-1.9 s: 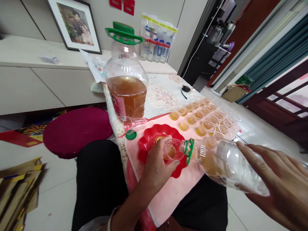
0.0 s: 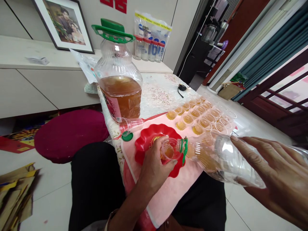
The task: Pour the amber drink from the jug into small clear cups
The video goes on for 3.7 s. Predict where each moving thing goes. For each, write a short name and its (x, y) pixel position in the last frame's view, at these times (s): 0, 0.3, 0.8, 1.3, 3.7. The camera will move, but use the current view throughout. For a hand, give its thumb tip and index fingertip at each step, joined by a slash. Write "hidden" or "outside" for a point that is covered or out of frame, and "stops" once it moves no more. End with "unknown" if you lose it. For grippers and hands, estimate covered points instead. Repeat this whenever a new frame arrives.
clear plastic jug with green handle, uncapped: (227, 158) (224, 162) (233, 176) (271, 188) hidden
small clear plastic cup: (169, 150) (168, 150) (163, 150) (162, 147) (189, 134)
left hand: (172, 159)/(168, 139) (173, 158)/(168, 139) (171, 155)/(164, 138) (173, 151)/(163, 134) (197, 139)/(194, 127)
right hand: (238, 171)/(232, 141) (234, 174)/(233, 144) (240, 191)/(250, 159) (277, 197)/(299, 173) unknown

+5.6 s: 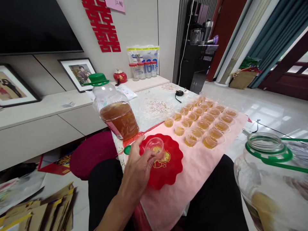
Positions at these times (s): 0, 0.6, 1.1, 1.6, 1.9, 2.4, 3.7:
clear plastic jug with green handle, uncapped: hidden hidden (231, 174) (222, 170) (220, 166) (217, 163) (214, 160)
small clear plastic cup: (154, 149) (162, 155) (163, 157) (164, 156) (164, 157) stops
left hand: (152, 154)/(155, 156) (163, 161)/(160, 156) (164, 164)/(158, 146) (167, 163)/(162, 146) (168, 164)/(163, 146) stops

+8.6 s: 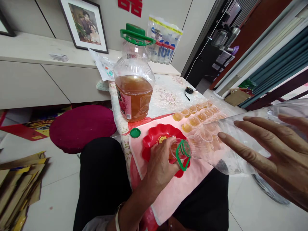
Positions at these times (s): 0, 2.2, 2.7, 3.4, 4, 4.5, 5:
clear plastic jug with green handle, uncapped: hidden hidden (249, 81) (177, 81) (170, 90) stops
left hand: (180, 159)/(178, 140) (178, 160)/(177, 140) (176, 161)/(176, 140) (173, 163)/(173, 141) (173, 162)/(173, 141) (171, 160)/(171, 140) (180, 155)/(171, 138)

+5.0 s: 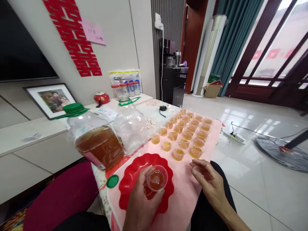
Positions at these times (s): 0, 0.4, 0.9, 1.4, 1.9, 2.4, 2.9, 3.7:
small clear plastic cup: (156, 180) (176, 172) (173, 167) (177, 166) (195, 167) (198, 164) stops
red scalloped plate: (144, 184) (144, 184) (154, 188) (141, 184) stops
left hand: (161, 185)/(152, 168) (179, 179)/(166, 161) (176, 173)/(162, 157) (181, 173)/(167, 155) (202, 173)/(187, 158) (201, 171)/(189, 156) (198, 172)/(183, 155) (186, 198)/(173, 178)
right hand: (193, 170)/(192, 162) (203, 172)/(202, 170) (188, 195)/(185, 190) (175, 195)/(171, 190) (202, 180)/(200, 169) (199, 173)/(200, 162) (199, 172)/(199, 161) (205, 188)/(205, 181)

